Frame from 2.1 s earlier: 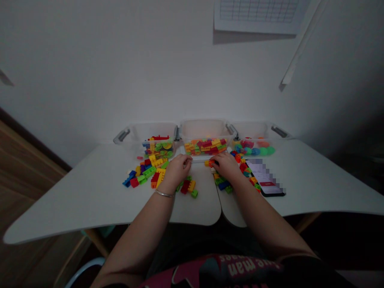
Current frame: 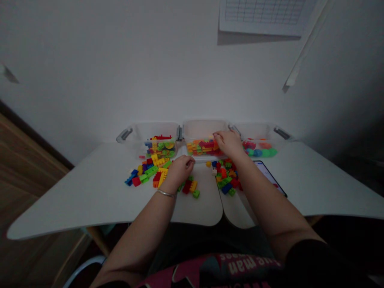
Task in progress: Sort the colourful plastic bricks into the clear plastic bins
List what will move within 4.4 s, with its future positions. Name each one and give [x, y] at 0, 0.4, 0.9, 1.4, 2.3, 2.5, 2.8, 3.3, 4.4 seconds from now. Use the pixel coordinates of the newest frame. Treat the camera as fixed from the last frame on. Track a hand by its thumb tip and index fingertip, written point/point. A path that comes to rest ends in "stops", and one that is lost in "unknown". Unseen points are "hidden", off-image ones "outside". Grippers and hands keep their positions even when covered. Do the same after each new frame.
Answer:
small yellow brick: [208, 164] [208, 164] [208, 164] [208, 164] [205, 162] [207, 157] [223, 136] hidden hidden
right hand: [215, 135]/[213, 137] [214, 145]/[210, 145] [208, 165]/[207, 163] [208, 164]/[209, 162] [206, 164]/[205, 159] [206, 158]/[204, 154] [222, 137]/[217, 134] [217, 137]/[216, 139] [214, 161]/[213, 161]

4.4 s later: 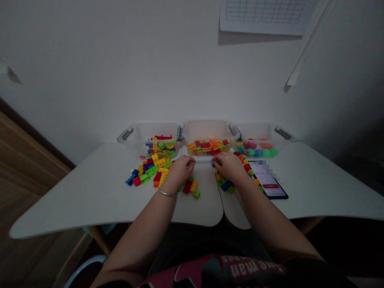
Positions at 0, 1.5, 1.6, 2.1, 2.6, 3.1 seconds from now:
small blue brick: [214, 163] [201, 163] [200, 163] [198, 162] [191, 159] [191, 159]
small red brick: hidden hidden hidden [204, 168] [201, 169] [212, 153]
left hand: [192, 164]/[194, 163] [200, 168]/[203, 160] [200, 167]/[202, 161] [197, 167]/[199, 162] [192, 162]/[190, 161] [192, 162]/[190, 161]
right hand: [214, 161]/[214, 161] [203, 165]/[200, 159] [203, 165]/[201, 159] [205, 168]/[198, 161] [202, 171]/[200, 167] [211, 157]/[208, 153]

